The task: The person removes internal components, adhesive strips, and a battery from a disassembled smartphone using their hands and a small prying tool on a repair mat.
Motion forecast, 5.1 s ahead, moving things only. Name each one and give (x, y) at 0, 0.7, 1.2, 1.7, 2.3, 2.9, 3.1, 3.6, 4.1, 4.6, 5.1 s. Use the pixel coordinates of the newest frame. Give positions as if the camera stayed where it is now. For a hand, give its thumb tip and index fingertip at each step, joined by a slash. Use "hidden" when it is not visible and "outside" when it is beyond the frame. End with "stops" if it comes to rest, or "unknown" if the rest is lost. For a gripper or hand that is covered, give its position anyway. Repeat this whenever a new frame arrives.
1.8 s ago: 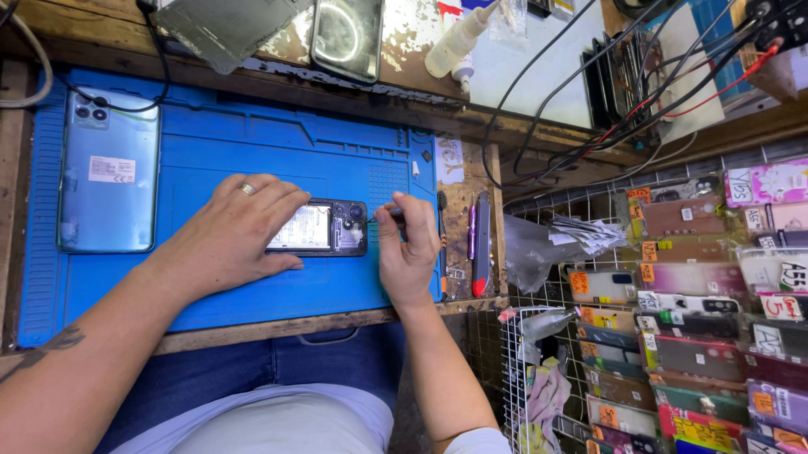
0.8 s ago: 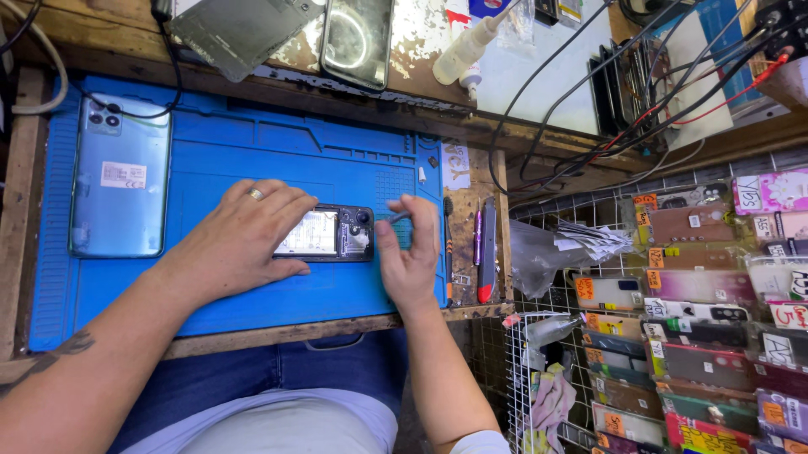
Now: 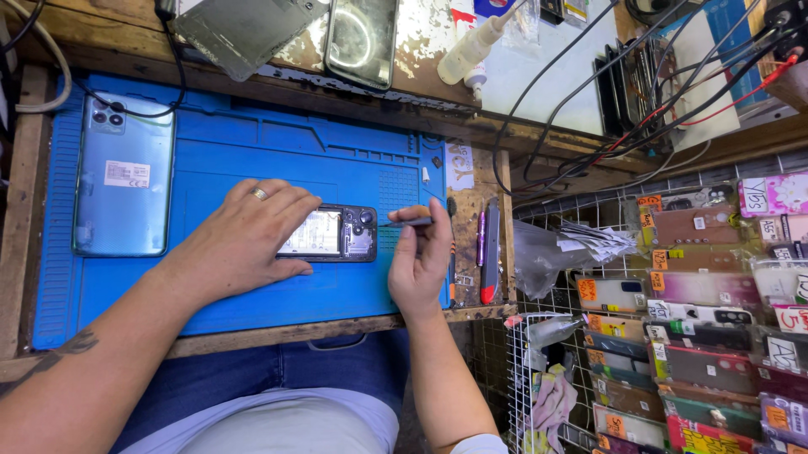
slim metal prying tool: (409, 223) (395, 223) (384, 215) (381, 214) (409, 228) (408, 235) (389, 242) (392, 235) (399, 231) (391, 231) (389, 233)
right hand: (402, 228)/(429, 198) (389, 227)/(411, 200) (378, 221)/(388, 196) (381, 216)/(391, 190) (401, 235)/(433, 206) (399, 243)/(429, 217) (383, 243)/(404, 225) (386, 239)/(402, 218) (388, 235)/(408, 211) (391, 231)/(404, 211) (390, 235)/(398, 212)

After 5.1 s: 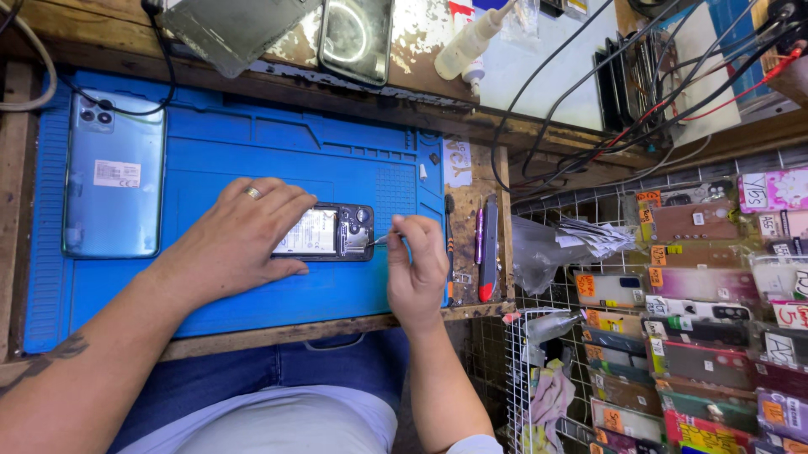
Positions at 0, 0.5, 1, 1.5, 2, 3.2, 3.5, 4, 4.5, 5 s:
disassembled black smartphone: (313, 232) (308, 231) (305, 228) (304, 217) (304, 218) (307, 225) (309, 227) (308, 230) stops
slim metal prying tool: (384, 238) (388, 234) (393, 189) (386, 178) (377, 165) (368, 153) (374, 158) (396, 163) (403, 166) (413, 163)
left hand: (299, 274)/(314, 200) (294, 274)/(310, 198) (290, 270)/(307, 195) (289, 259)/(305, 185) (293, 260)/(304, 185) (293, 265)/(309, 191) (293, 269)/(310, 195) (295, 272)/(313, 197) stops
right hand: (385, 240)/(394, 218) (381, 241)/(402, 212) (388, 199)/(411, 162) (379, 186)/(396, 151) (365, 170)/(382, 137) (357, 154)/(371, 105) (365, 154)/(378, 111) (386, 158)/(403, 117) (396, 158)/(414, 119) (404, 160)/(417, 122)

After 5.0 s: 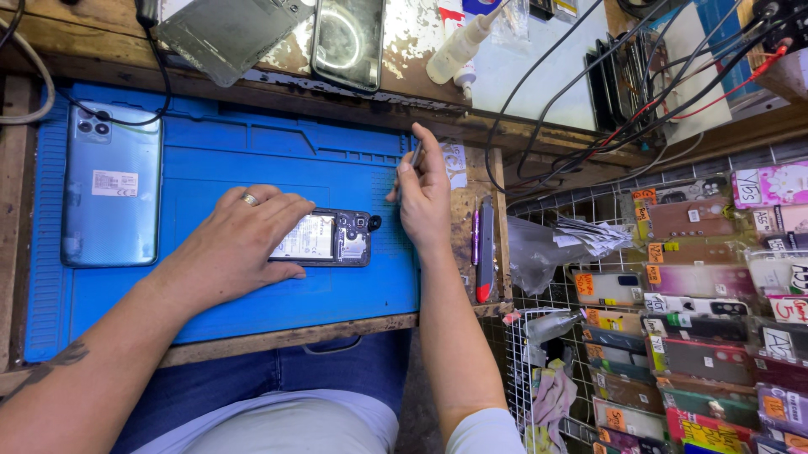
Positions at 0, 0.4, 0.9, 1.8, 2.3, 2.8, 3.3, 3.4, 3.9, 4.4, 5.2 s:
slim metal prying tool: (408, 166) (394, 222) (397, 218) (376, 206) (377, 204) (380, 203) (373, 198) (377, 204) (381, 197) (405, 203) (394, 202)
small round black phone component: (374, 223) (374, 221) (388, 214) hidden hidden hidden hidden hidden hidden hidden hidden
right hand: (399, 163)/(411, 127) (373, 229)/(376, 197) (389, 217)/(390, 199) (383, 203)/(392, 188) (381, 202)/(390, 186) (369, 205)/(376, 186) (367, 205)/(377, 176) (366, 205)/(378, 175) (368, 204)/(383, 172) (394, 211)/(422, 178) (386, 209)/(410, 177)

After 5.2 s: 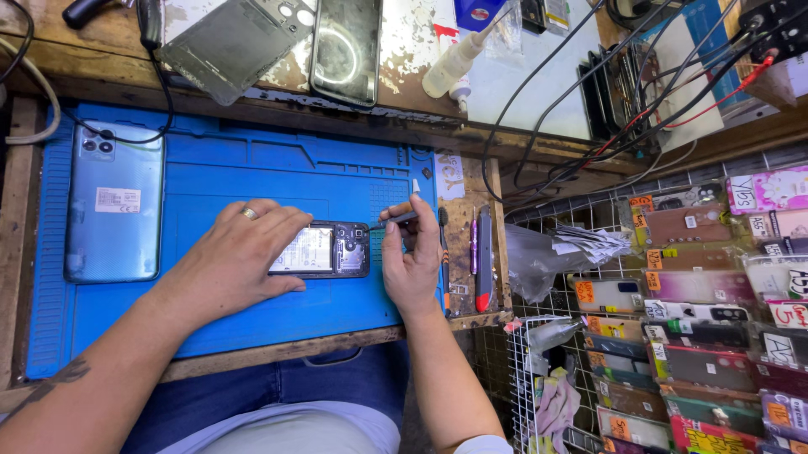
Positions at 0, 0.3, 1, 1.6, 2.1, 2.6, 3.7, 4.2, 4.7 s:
slim metal prying tool: (398, 219) (398, 222) (396, 228) (397, 221) (391, 222) (401, 214) (386, 217) (397, 218) (440, 218)
right hand: (389, 226)/(413, 194) (389, 228)/(412, 198) (390, 231)/(403, 206) (397, 223)/(406, 201) (391, 225)/(402, 199) (395, 225)/(411, 192) (384, 224)/(403, 194) (385, 224)/(408, 195) (425, 225)/(458, 196)

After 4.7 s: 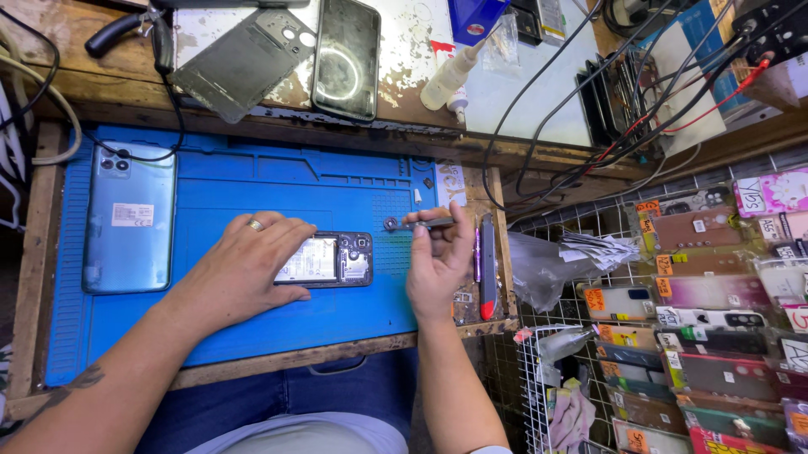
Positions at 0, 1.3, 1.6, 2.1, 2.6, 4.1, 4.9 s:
disassembled black smartphone: (314, 259) (310, 256) (297, 250) (295, 260) (299, 272) stops
left hand: (304, 299)/(315, 227) (301, 302)/(291, 236) (292, 284)/(278, 219) (289, 301)/(282, 227) (293, 309)/(300, 223) (294, 311)/(301, 222) (297, 316)/(305, 226)
right hand: (416, 230)/(445, 202) (363, 230)/(357, 206) (343, 213)/(335, 191) (335, 227)/(328, 205) (370, 220)/(370, 207) (365, 226)/(364, 209) (362, 232)/(361, 213)

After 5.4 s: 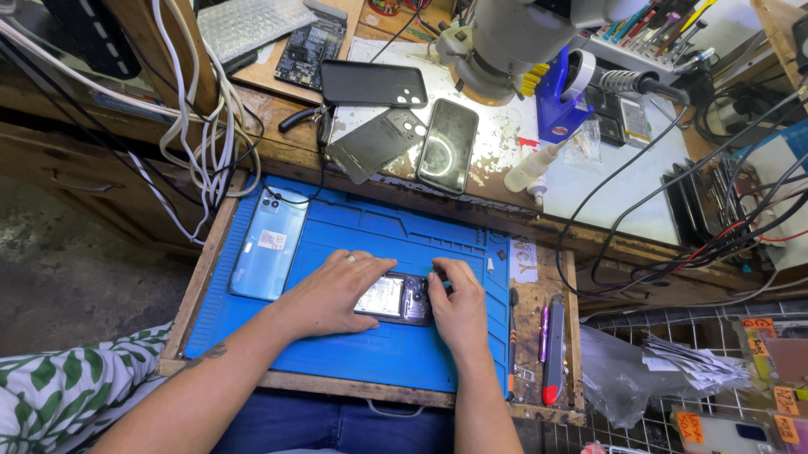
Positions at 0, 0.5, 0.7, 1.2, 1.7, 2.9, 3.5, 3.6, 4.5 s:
slim metal prying tool: hidden hidden hidden hidden hidden (477, 341) (488, 300) (479, 296) (446, 273)
right hand: (432, 275)/(434, 261) (436, 277)/(438, 263) (437, 277)/(439, 263) (435, 274)/(438, 260) (438, 275)/(440, 261) (475, 355)/(485, 332) (483, 306)/(511, 280) (475, 301)/(502, 277) (439, 278)/(457, 253)

